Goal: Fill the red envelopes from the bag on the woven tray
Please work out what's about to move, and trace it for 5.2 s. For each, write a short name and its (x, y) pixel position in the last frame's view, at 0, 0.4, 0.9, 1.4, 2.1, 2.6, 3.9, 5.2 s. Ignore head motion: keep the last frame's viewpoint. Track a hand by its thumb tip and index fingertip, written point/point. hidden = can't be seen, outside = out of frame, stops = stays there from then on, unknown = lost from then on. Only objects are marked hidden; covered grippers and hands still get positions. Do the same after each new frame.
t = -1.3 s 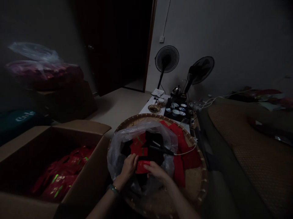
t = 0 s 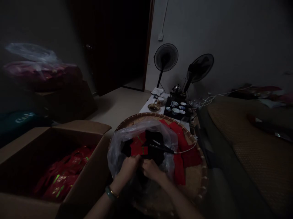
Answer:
left hand: (137, 162)/(139, 162) (136, 158)/(141, 157) (140, 158)/(144, 155) (140, 158)/(144, 155) (137, 159)/(143, 154) (137, 159)/(143, 154) (136, 158)/(142, 153) (146, 165)/(143, 163)
right hand: (143, 167)/(140, 166) (153, 160)/(146, 154) (158, 164)/(153, 158) (153, 156)/(152, 150) (145, 153)/(142, 149) (148, 159)/(141, 159) (154, 160)/(152, 158) (144, 153)/(143, 154)

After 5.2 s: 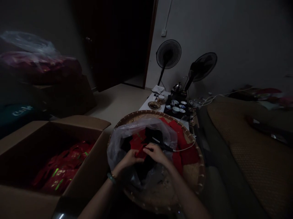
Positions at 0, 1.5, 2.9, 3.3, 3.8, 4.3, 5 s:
red envelope with gold print: (141, 153) (143, 159) (143, 157) (142, 162) (143, 162) (143, 155) (149, 151)
left hand: (145, 162)/(143, 160) (143, 158)/(144, 160) (141, 150)/(142, 153) (140, 149)/(139, 150) (143, 151)/(143, 155) (147, 155)/(146, 154) (153, 152)/(151, 150)
right hand: (144, 150)/(143, 151) (147, 158)/(146, 158) (147, 153)/(147, 148) (145, 154)/(146, 154) (143, 152)/(145, 154) (156, 146)/(156, 138) (158, 139)/(157, 139)

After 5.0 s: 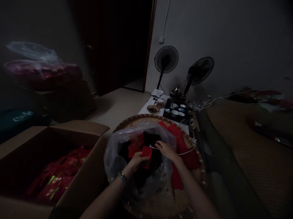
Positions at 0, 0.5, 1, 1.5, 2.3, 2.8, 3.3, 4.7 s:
red envelope with gold print: (146, 157) (150, 159) (150, 159) (150, 160) (150, 162) (147, 158) (145, 162) (138, 146)
left hand: (151, 158)/(149, 156) (155, 158)/(154, 156) (149, 153)/(151, 156) (150, 153)/(151, 157) (150, 154)/(150, 156) (145, 153)/(146, 155) (144, 154)/(145, 157) (138, 156)/(138, 158)
right hand: (156, 144)/(155, 144) (150, 148)/(154, 148) (150, 148)/(155, 148) (150, 149)/(154, 149) (149, 149)/(153, 149) (154, 145)/(157, 141) (151, 149)/(148, 154) (142, 156)/(141, 144)

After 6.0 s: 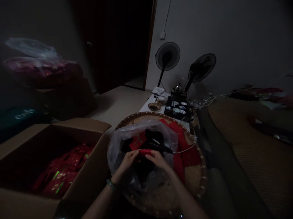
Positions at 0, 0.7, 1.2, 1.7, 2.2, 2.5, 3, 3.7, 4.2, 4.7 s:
red envelope with gold print: (144, 153) (140, 155) (138, 156) (137, 153) (138, 152) (138, 152) (139, 152) (138, 152) (140, 153) (139, 154)
left hand: (140, 152)/(143, 150) (142, 154)/(143, 151) (135, 153)/(138, 152) (135, 155)/(140, 151) (134, 154)/(139, 149) (135, 154)/(140, 149) stops
right hand: (145, 156)/(142, 152) (144, 161)/(138, 159) (144, 158)/(138, 158) (150, 170)/(145, 154) (148, 162)/(147, 153) (150, 158)/(150, 153) (149, 156)/(147, 146) (144, 153)/(141, 146) (145, 155)/(141, 153) (145, 156)/(140, 153)

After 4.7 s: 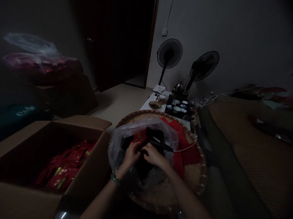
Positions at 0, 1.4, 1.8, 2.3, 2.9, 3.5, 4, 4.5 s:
left hand: (137, 153)/(142, 143) (138, 153)/(141, 142) (139, 154)/(141, 144) (144, 161)/(144, 151) (144, 158)/(143, 156) (138, 153)/(139, 148) (135, 153)/(139, 152) (135, 156)/(141, 150)
right hand: (145, 154)/(141, 151) (143, 158)/(141, 157) (145, 152)/(145, 154) (145, 155)/(144, 155) (154, 156)/(151, 153) (143, 159)/(140, 159) (149, 163)/(146, 154) (150, 156)/(148, 152)

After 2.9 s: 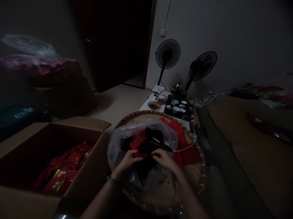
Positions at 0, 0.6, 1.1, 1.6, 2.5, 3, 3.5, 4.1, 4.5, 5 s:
left hand: (143, 158)/(142, 157) (138, 154)/(139, 149) (135, 154)/(139, 152) (134, 157)/(140, 151) (135, 157)/(141, 151) (134, 156)/(139, 151) (137, 159)/(141, 155) (143, 159)/(143, 147) (144, 164)/(143, 161) (144, 164)/(144, 160)
right hand: (154, 156)/(150, 153) (142, 160)/(139, 160) (149, 164)/(145, 155) (149, 156)/(147, 153) (141, 156)/(138, 152) (143, 160)/(141, 152) (142, 159)/(140, 159) (143, 152)/(144, 153) (144, 152)/(145, 153) (144, 150)/(144, 150)

